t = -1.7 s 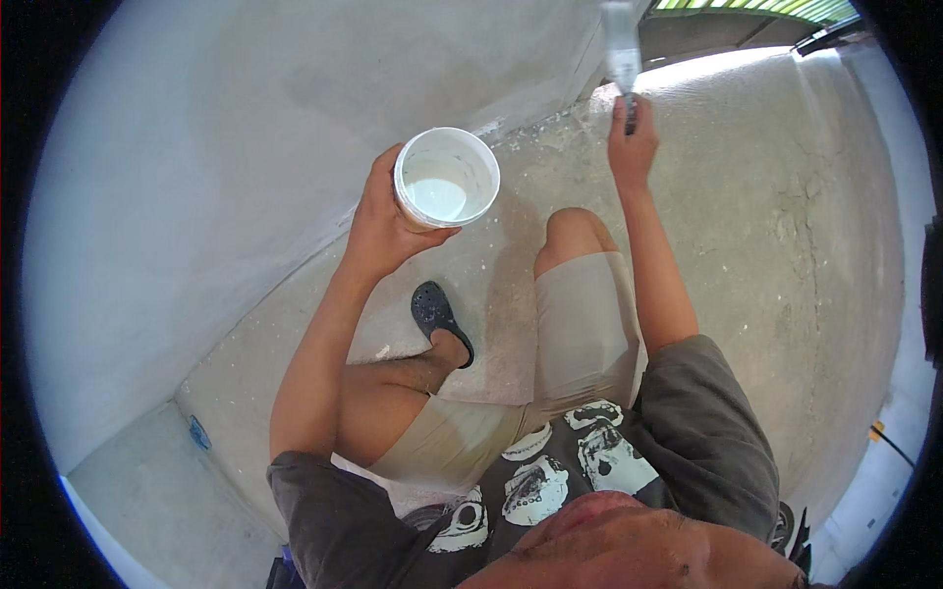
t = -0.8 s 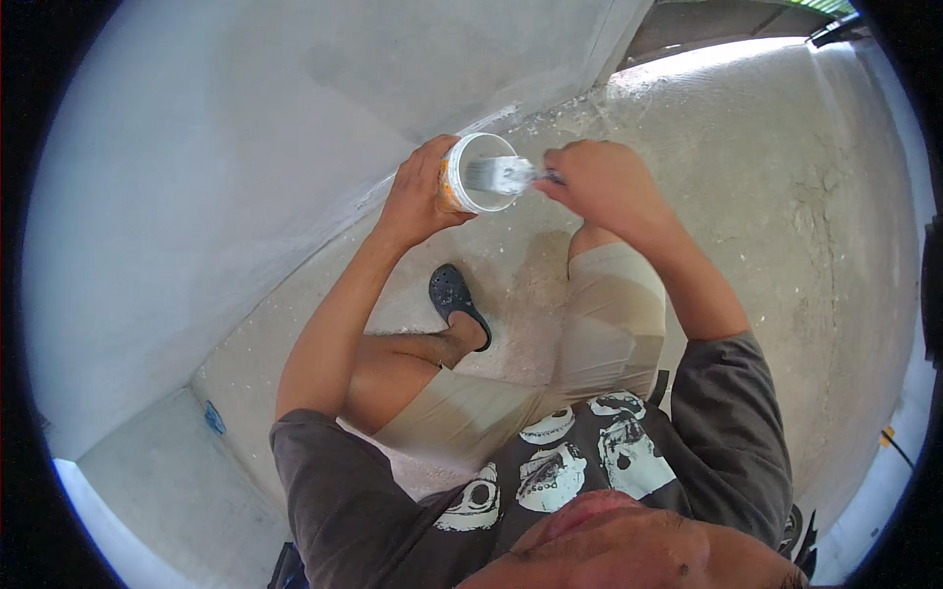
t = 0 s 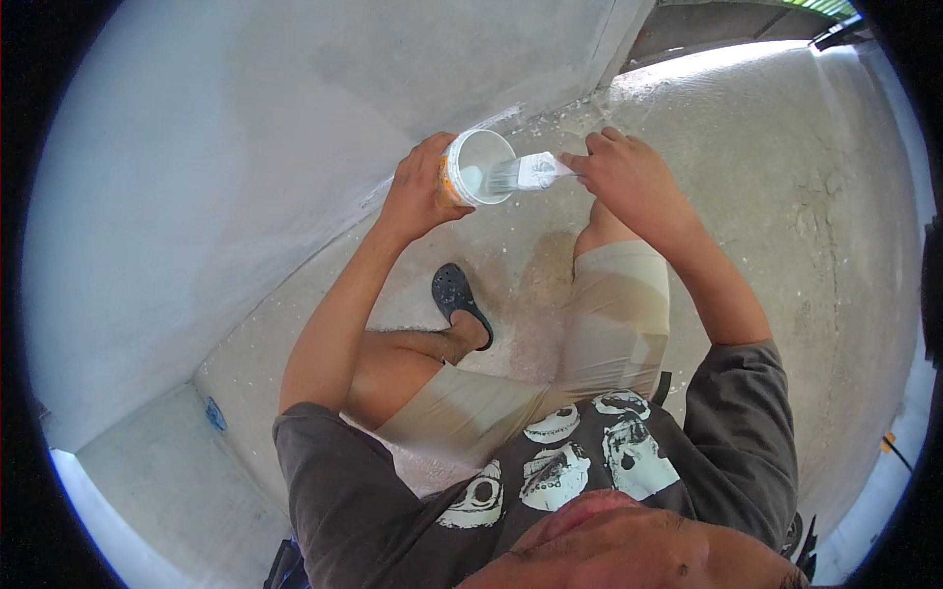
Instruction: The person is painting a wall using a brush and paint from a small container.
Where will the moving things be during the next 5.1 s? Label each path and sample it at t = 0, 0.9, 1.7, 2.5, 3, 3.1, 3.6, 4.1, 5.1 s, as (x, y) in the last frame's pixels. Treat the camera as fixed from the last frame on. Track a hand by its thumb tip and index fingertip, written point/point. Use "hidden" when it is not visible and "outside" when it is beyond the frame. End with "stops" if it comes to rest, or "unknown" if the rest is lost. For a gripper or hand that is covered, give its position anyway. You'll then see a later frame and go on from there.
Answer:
small white paint container with orange label: (477, 168) (484, 165) (458, 158) (435, 173) (444, 177) (448, 172) (439, 168) (472, 156) (450, 159)
paint brush: (539, 171) (544, 167) (620, 113) (614, 105) (537, 120) (583, 101) (480, 168) (584, 115) (583, 104)
left hand: (467, 210)/(456, 138) (472, 201)/(466, 135) (454, 200)/(431, 130) (442, 214)/(409, 144) (452, 219)/(418, 143) (453, 217)/(417, 142) (453, 212)/(410, 138) (477, 203)/(438, 124) (463, 205)/(419, 127)
right hand: (589, 178)/(568, 157) (576, 173)/(582, 170) (620, 132)/(622, 156) (602, 122)/(594, 140) (549, 138)/(546, 148) (580, 124)/(571, 140) (501, 167)/(505, 173) (577, 136)/(571, 139) (578, 128)/(578, 140)

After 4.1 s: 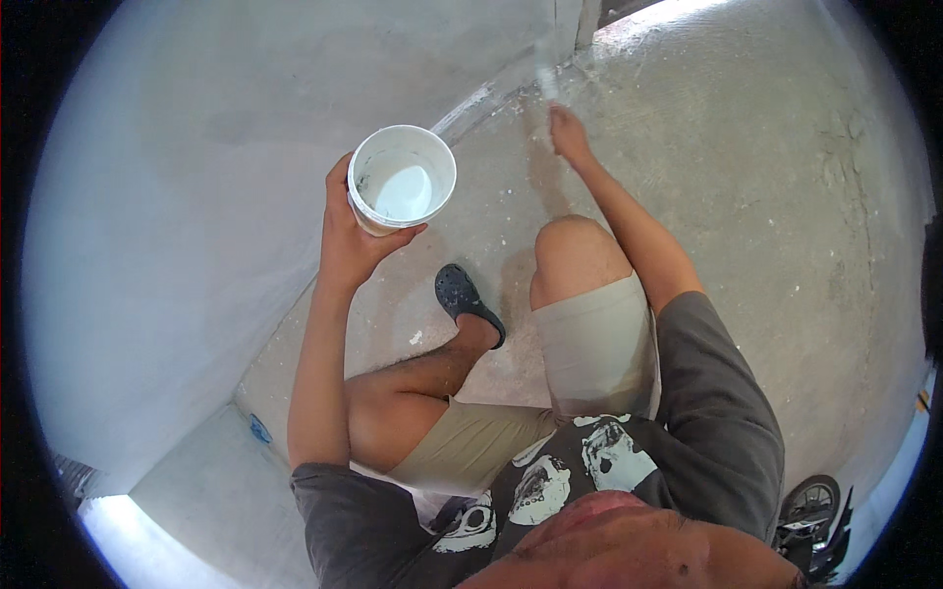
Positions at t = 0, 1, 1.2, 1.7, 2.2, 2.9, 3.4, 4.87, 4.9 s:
small white paint container with orange label: (402, 180) (380, 190) (374, 191) (369, 190) (413, 184) (423, 187) (445, 184) (462, 164) (460, 164)
paint brush: (548, 84) (543, 73) (571, 77) (479, 115) (488, 56) (588, 29) (393, 93) outside outside
left hand: (420, 229)/(357, 156) (407, 235)/(340, 166) (399, 235)/(334, 170) (394, 234)/(330, 174) (421, 227)/(381, 160) (424, 229)/(395, 158) (444, 224)/(425, 155) (454, 213)/(431, 138) (454, 213)/(431, 137)
right hand: (545, 110)/(541, 114) (542, 101)/(548, 114) (559, 101)/(556, 119) (490, 135)/(502, 144) (501, 86)/(506, 115) (586, 61)/(577, 87) (446, 102)/(468, 125) (472, 12)/(488, 45) outside/(531, 10)

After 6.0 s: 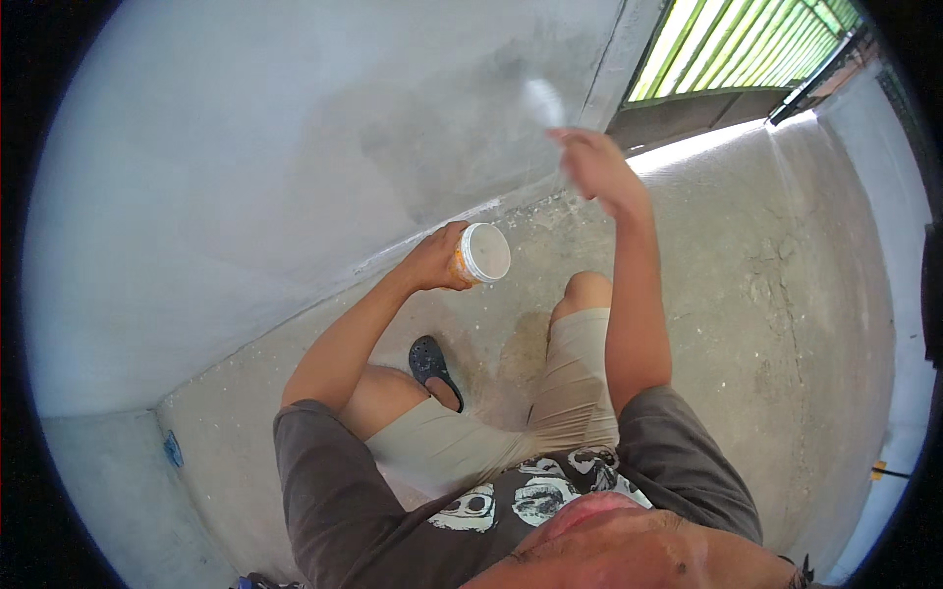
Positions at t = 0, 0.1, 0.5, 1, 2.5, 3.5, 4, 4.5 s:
small white paint container with orange label: (482, 253) (479, 253) (490, 251) (491, 255) (491, 253) (609, 50) hidden hidden
paint brush: (544, 103) (505, 118) (571, 88) (535, 121) (668, 135) (772, 413) (758, 571) hidden
left hand: (468, 286)/(470, 227) (467, 286)/(469, 227) (475, 283)/(478, 223) (475, 285)/(481, 226) (478, 285)/(482, 225) (654, 169)/(543, 5) unknown
right hand: (576, 129)/(561, 134) (555, 144)/(541, 150) (591, 123)/(577, 132) (581, 147)/(569, 138) (654, 176)/(645, 172) (746, 510)/(742, 495) outside unknown

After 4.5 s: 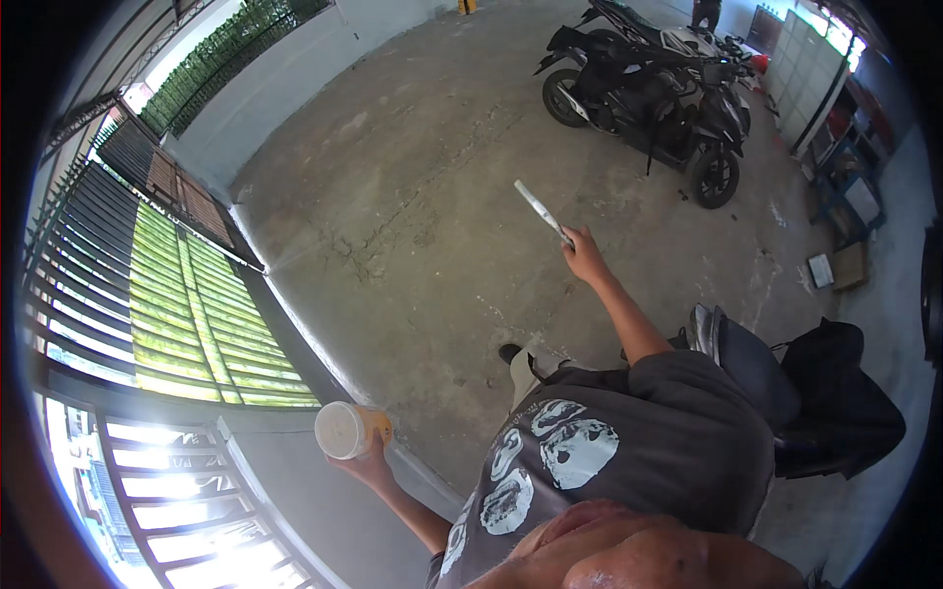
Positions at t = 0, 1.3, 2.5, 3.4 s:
small white paint container with orange label: (351, 430) (335, 291) (294, 187) (277, 163)
paint brush: (545, 215) (493, 205) hidden hidden
left hand: (374, 432)/(327, 438) (355, 293)/(317, 297) (302, 192)/(281, 184) (285, 165)/(268, 163)
right hand: (564, 242)/(566, 226) (443, 214)/(457, 222) (465, 263)/(477, 273) (397, 169)/(407, 174)

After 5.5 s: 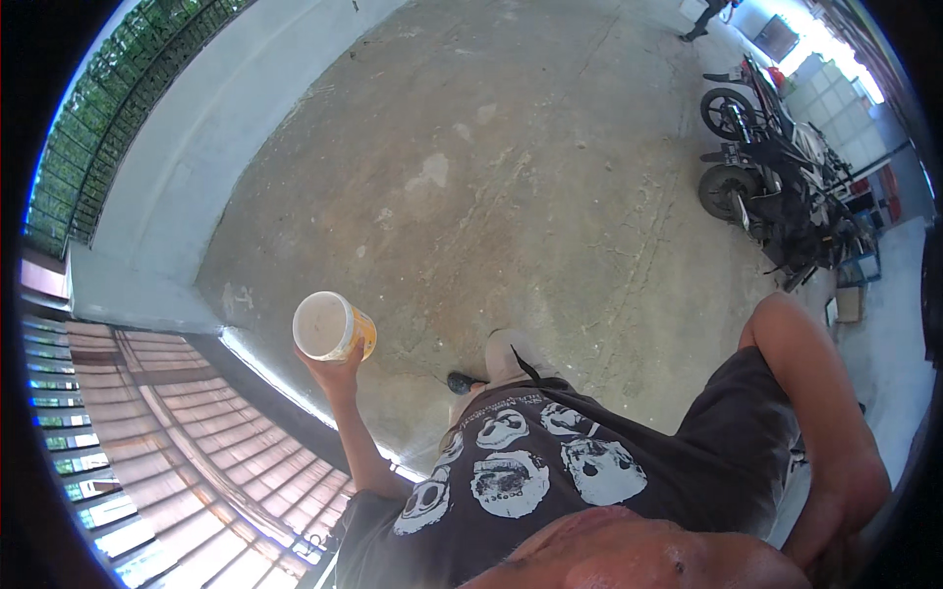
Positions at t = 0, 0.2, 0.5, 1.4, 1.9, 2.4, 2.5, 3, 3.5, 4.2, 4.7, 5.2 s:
small white paint container with orange label: (332, 328) (321, 317) (299, 316) (261, 266) (224, 262) (206, 279) (203, 293) (175, 284) (168, 267) (142, 245) (138, 267) (146, 260)
paint brush: hidden hidden (907, 200) outside outside hidden hidden hidden hidden hidden (292, 184) (243, 210)
left hand: (361, 344)/(305, 332) (349, 330)/(295, 318) (323, 325)/(273, 321) (283, 267)/(237, 276) (242, 267)/(206, 273) (220, 282)/(189, 292) (217, 292)/(188, 304) (187, 276)/(165, 294) (176, 265)/(158, 279) (151, 248)/(136, 255) (148, 265)/(132, 275) unknown

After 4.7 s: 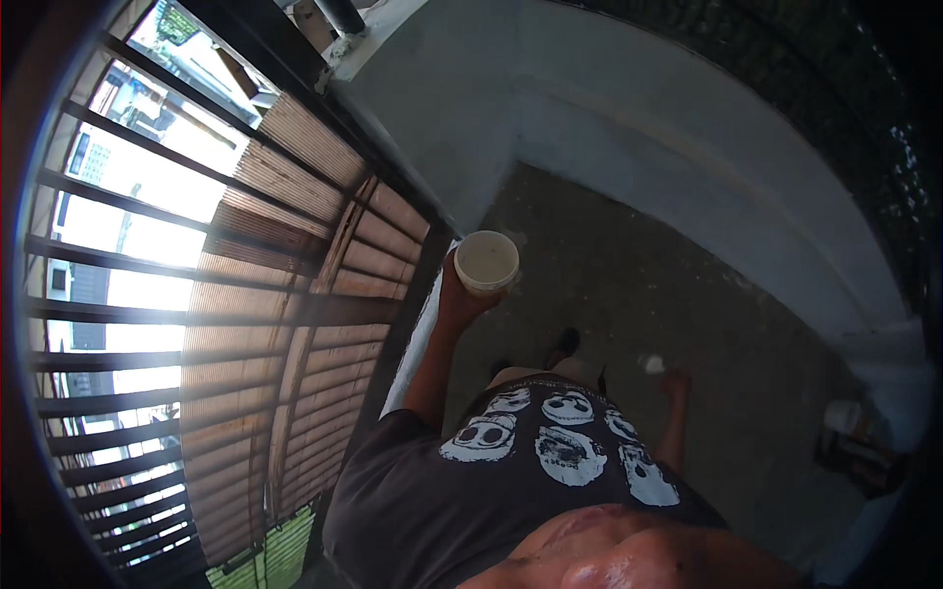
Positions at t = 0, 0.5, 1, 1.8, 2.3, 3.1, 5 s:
small white paint container with orange label: (486, 264) (505, 270) (522, 275) (458, 295) (482, 287) (495, 278) (548, 289)
paint brush: (657, 367) (616, 324) (602, 320) (623, 141) (586, 218) (578, 242) (603, 321)
right hand: (660, 378)/(663, 375) (623, 352)/(623, 353) (612, 345)/(610, 345) (620, 192)/(621, 181) (595, 258)/(593, 250) (608, 272)/(606, 261) (620, 345)/(622, 332)

